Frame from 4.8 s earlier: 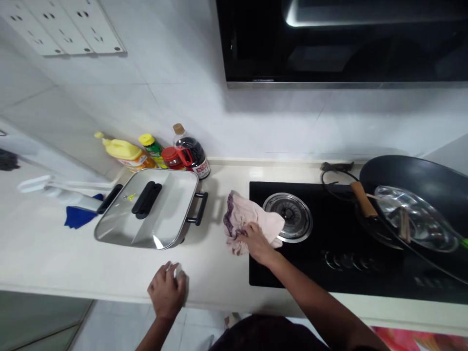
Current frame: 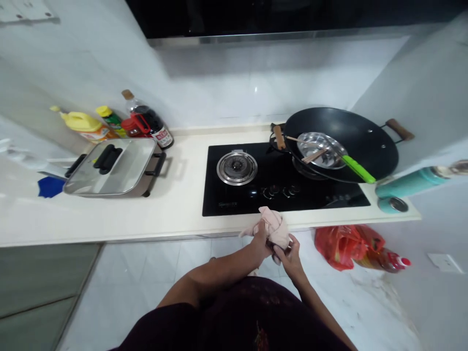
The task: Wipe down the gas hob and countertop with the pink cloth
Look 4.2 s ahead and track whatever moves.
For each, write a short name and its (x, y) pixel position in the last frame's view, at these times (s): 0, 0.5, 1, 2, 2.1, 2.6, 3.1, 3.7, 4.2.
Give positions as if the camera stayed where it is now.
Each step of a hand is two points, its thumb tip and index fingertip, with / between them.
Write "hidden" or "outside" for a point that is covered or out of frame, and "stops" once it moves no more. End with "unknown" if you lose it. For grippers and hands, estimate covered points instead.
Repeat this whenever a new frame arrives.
pink cloth with purple band: (275, 229) (271, 236) (255, 226) (229, 208) (241, 210) (258, 184) (257, 154) (213, 170) (249, 198)
right hand: (276, 245)/(286, 234) (304, 234)/(298, 234) (296, 237)/(298, 232) (212, 203)/(215, 189) (226, 200)/(232, 189) (256, 165)/(265, 160) (241, 143)/(244, 141) (199, 185)/(199, 175) (234, 213)/(236, 196)

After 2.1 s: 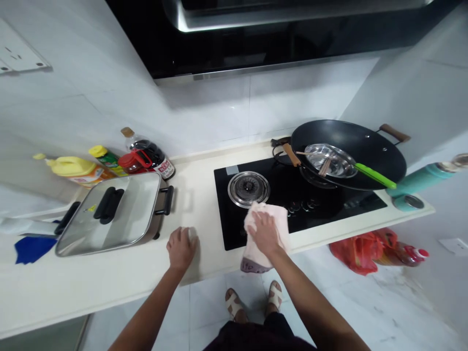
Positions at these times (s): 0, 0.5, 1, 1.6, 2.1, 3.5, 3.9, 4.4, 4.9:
pink cloth with purple band: (265, 235) (274, 202) (265, 170) (226, 195) (271, 219) (334, 209) (312, 193) (301, 186) (297, 189)
right hand: (247, 226)/(249, 212) (268, 183)/(276, 176) (247, 162)/(249, 160) (214, 214)/(212, 203) (259, 240)/(256, 220) (321, 196)/(312, 191) (293, 187)/(288, 183) (284, 184)/(285, 177) (287, 186)/(288, 185)

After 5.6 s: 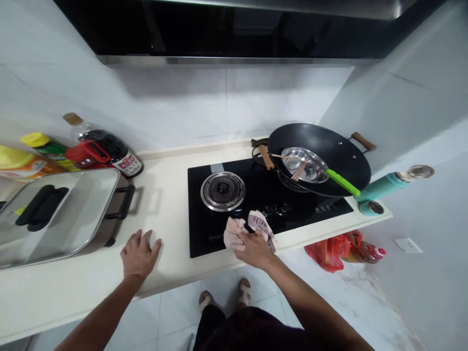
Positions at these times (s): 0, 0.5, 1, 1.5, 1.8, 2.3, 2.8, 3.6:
pink cloth with purple band: (248, 230) (277, 215) (277, 231) (267, 214) (268, 217) (272, 225) (314, 250) (252, 239)
right hand: (235, 252)/(236, 237) (268, 206)/(273, 192) (277, 237)/(271, 229) (277, 200)/(273, 192) (277, 206)/(269, 196) (272, 233)/(273, 220) (326, 239)/(325, 225) (247, 259)/(243, 242)

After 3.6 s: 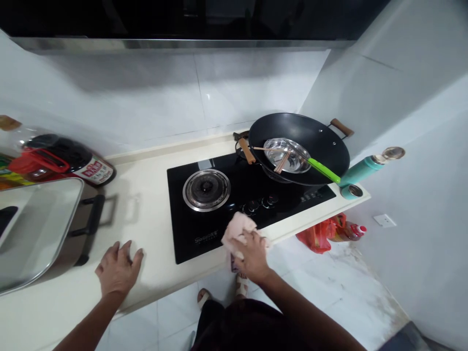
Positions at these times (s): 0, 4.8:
pink cloth with purple band: (240, 237) (106, 328)
left hand: (137, 249)/(130, 242) outside
right hand: (236, 258)/(231, 240) (103, 323)/(118, 305)

